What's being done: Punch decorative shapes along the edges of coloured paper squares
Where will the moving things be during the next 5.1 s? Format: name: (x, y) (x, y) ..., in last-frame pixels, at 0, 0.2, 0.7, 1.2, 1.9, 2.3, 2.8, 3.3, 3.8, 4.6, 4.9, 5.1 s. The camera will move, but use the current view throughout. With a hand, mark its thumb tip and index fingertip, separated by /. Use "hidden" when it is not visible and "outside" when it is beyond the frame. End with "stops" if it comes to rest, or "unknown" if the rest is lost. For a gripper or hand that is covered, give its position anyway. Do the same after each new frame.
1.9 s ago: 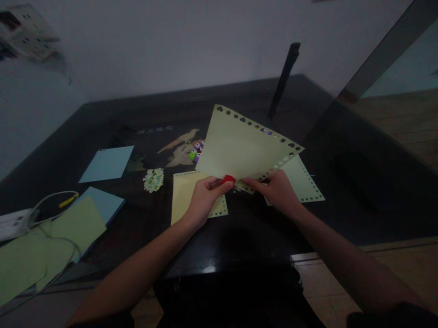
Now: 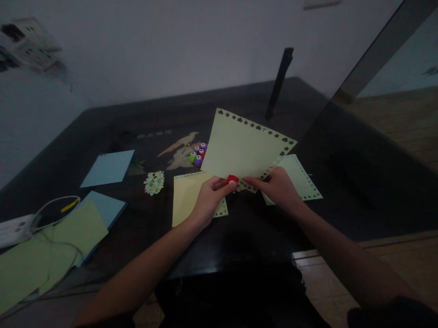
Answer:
light green paper square with punched edges: (244, 150) (244, 150) (251, 143) (259, 136) (256, 136) (247, 146) (250, 143) (249, 143) (251, 141) (270, 129) (301, 115) (320, 116)
red craft punch: (233, 182) (233, 183) (232, 182) (234, 186) (236, 191) (237, 192) (237, 192) (236, 192) (233, 192) (233, 184) (236, 177) (239, 165)
left hand: (235, 183)/(236, 180) (236, 184)/(236, 181) (236, 186)/(234, 178) (240, 193)/(236, 172) (239, 201)/(236, 172) (242, 202)/(236, 174) (241, 202)/(238, 174) (237, 202)/(239, 175) (231, 199)/(239, 175) (237, 192)/(235, 178) (241, 178)/(240, 171) (248, 170)/(246, 160)
right hand: (246, 178)/(245, 177) (246, 178)/(245, 177) (250, 174)/(254, 180) (254, 169)/(260, 179) (250, 169)/(250, 174) (248, 170)/(243, 170) (249, 169)/(246, 171) (249, 170)/(244, 169) (250, 169)/(246, 168) (263, 157)/(260, 160) (289, 145)/(286, 146) (305, 145)/(303, 147)

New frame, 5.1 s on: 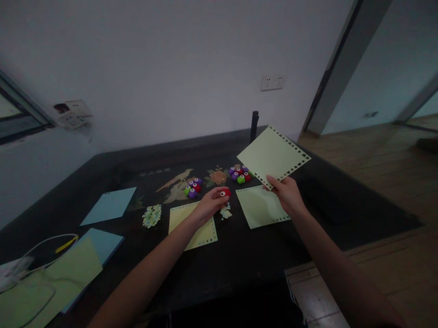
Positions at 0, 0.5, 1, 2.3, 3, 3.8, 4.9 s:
light green paper square with punched edges: (272, 158) (279, 163) (279, 163) (248, 180) (263, 196) (262, 204) (262, 204)
red craft punch: (224, 194) (227, 177) (228, 173) hidden (228, 175) stops
left hand: (230, 197)/(229, 190) (230, 180)/(231, 180) (230, 176)/(229, 174) (232, 192)/(230, 190) (248, 208)/(249, 208) (249, 215)/(251, 211) (249, 217)/(251, 211)
right hand: (266, 176)/(267, 177) (275, 182)/(275, 183) (275, 182)/(274, 184) (267, 188)/(265, 189) (283, 197)/(283, 190) (282, 204)/(281, 198) (282, 205)/(280, 199)

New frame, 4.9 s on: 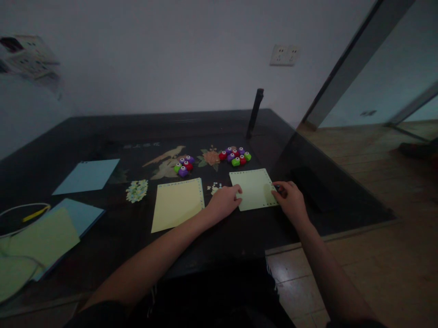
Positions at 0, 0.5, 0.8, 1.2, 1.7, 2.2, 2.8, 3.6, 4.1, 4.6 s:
yellow paper square with punched edges: (178, 203) (178, 203) (178, 203) (178, 203) (178, 203) (180, 200) (181, 190) (185, 176) (154, 156) (138, 155)
left hand: (240, 199)/(242, 194) (213, 192)/(217, 188) (174, 185)/(177, 182) (179, 198)/(176, 180) (179, 197)/(176, 182) (179, 197)/(175, 181) (164, 175)/(159, 164) (182, 193)/(186, 183) (163, 172)/(167, 181) (156, 169)/(162, 173)
right hand: (274, 191)/(272, 185) (269, 185)/(266, 183) (223, 180)/(220, 179) (195, 191)/(196, 179) (196, 190)/(195, 178) (195, 187)/(195, 180) (196, 178)/(193, 178) (200, 162)/(197, 162) (204, 158)/(204, 162) (198, 163)/(193, 155)

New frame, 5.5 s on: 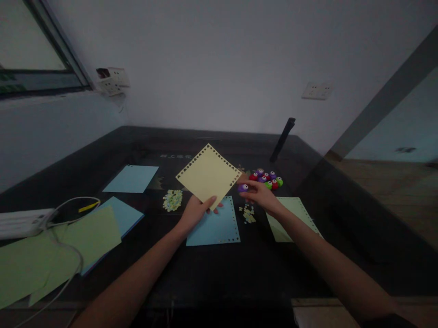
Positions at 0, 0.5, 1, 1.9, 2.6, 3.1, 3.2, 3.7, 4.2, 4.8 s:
yellow paper square with punched edges: (209, 176) (224, 183) (226, 185) (233, 193) stops
purple craft punch: (244, 189) (259, 198) (257, 201) (254, 205) stops
left hand: (218, 196)/(220, 197) (237, 205)/(239, 210) (238, 209)/(240, 218) (237, 214)/(236, 225) stops
right hand: (239, 194)/(237, 184) (260, 200)/(255, 193) (255, 205)/(254, 199) (250, 213)/(251, 205) (250, 211)/(250, 208) stops

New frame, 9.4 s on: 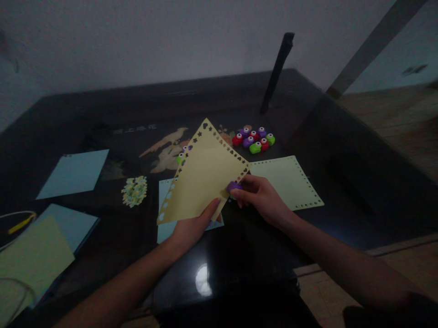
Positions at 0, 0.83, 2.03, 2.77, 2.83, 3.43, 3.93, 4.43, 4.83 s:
yellow paper square with punched edges: (204, 174) hidden (190, 167) (190, 167) (190, 168) (194, 163) (202, 160) (207, 161) (214, 165)
purple craft punch: (233, 188) (232, 188) (246, 180) (244, 177) (243, 176) (253, 166) (293, 141) (284, 131) (276, 132)
right hand: (229, 192)/(229, 188) (230, 193)/(228, 188) (250, 166)/(237, 180) (244, 171)/(239, 172) (243, 173)/(238, 169) (246, 175)/(247, 163) (288, 146)/(283, 138) (280, 136)/(281, 131) (272, 135)/(275, 130)

